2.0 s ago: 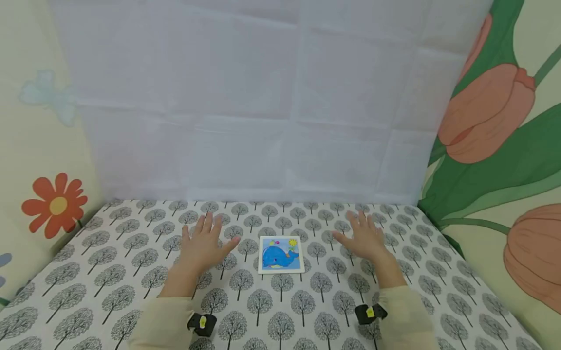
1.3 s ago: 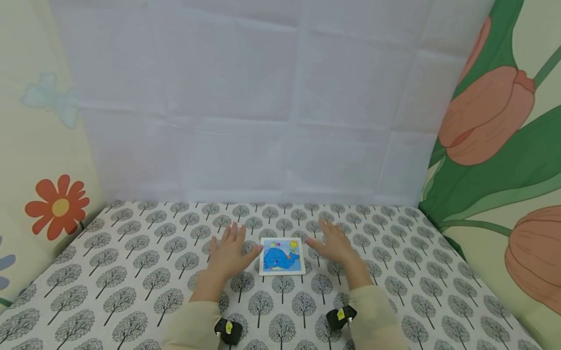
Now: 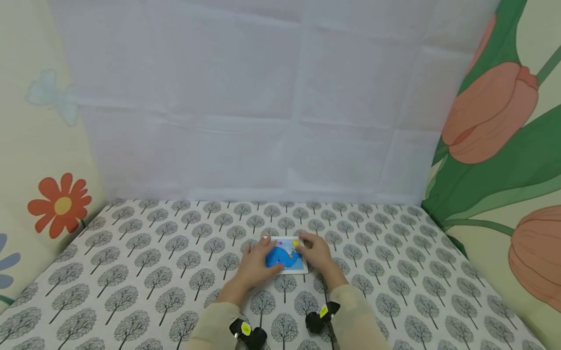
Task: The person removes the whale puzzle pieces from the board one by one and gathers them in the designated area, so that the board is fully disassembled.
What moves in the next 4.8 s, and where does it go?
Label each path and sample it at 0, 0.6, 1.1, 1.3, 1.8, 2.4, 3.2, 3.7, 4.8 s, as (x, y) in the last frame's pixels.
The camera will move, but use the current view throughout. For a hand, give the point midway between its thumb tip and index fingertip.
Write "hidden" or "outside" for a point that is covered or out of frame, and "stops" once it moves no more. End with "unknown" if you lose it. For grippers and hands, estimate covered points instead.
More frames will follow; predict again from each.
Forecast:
left hand: (262, 250) (264, 257) (268, 258) (271, 259) (276, 262) (276, 263) unknown

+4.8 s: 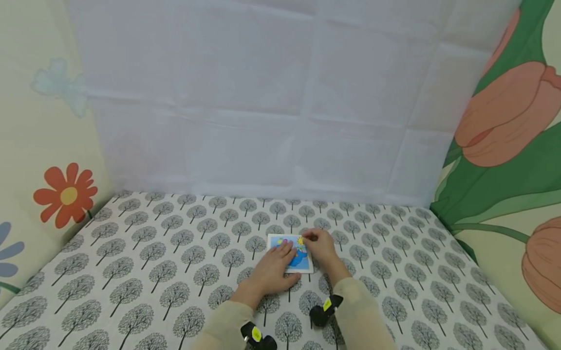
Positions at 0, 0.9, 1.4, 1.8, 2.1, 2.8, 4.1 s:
puzzle piece with yellow sun: (301, 240) (301, 240) (304, 238) (309, 236) (318, 234) (346, 233) (372, 238)
right hand: (284, 236) (285, 235) (288, 231) (295, 227) (303, 226) (329, 223) (355, 229)

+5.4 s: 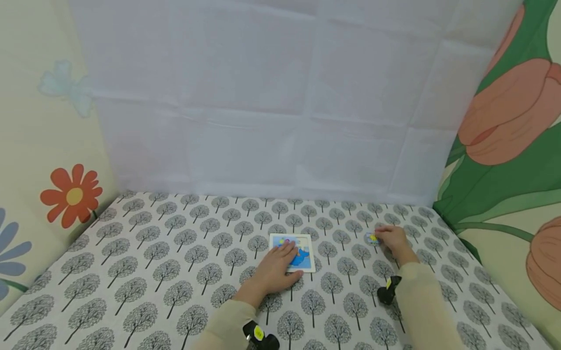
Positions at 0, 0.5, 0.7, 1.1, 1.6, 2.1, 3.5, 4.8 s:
right hand: (357, 231) (358, 227) (353, 224) (337, 222) (316, 223) (302, 224) (282, 237) (280, 239)

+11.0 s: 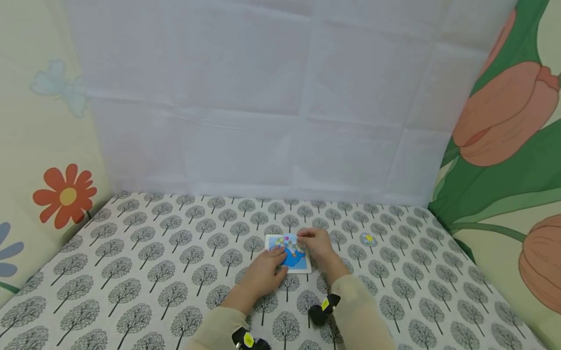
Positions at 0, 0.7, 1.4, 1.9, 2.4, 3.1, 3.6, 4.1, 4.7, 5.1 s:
puzzle piece with pink spot: (290, 238) (303, 235) (323, 230) (339, 225) (348, 228) (349, 234) stops
right hand: (279, 236) (293, 232) (312, 228) (327, 223) (337, 224) (338, 231) stops

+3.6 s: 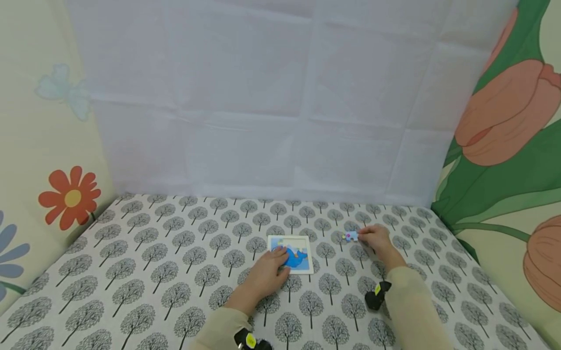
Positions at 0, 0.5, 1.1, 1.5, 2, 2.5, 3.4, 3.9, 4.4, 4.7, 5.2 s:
right hand: (340, 234) (340, 234) (340, 234) (340, 233) (341, 232) (342, 230) (345, 226) (337, 223) (319, 221) (307, 220) (288, 223)

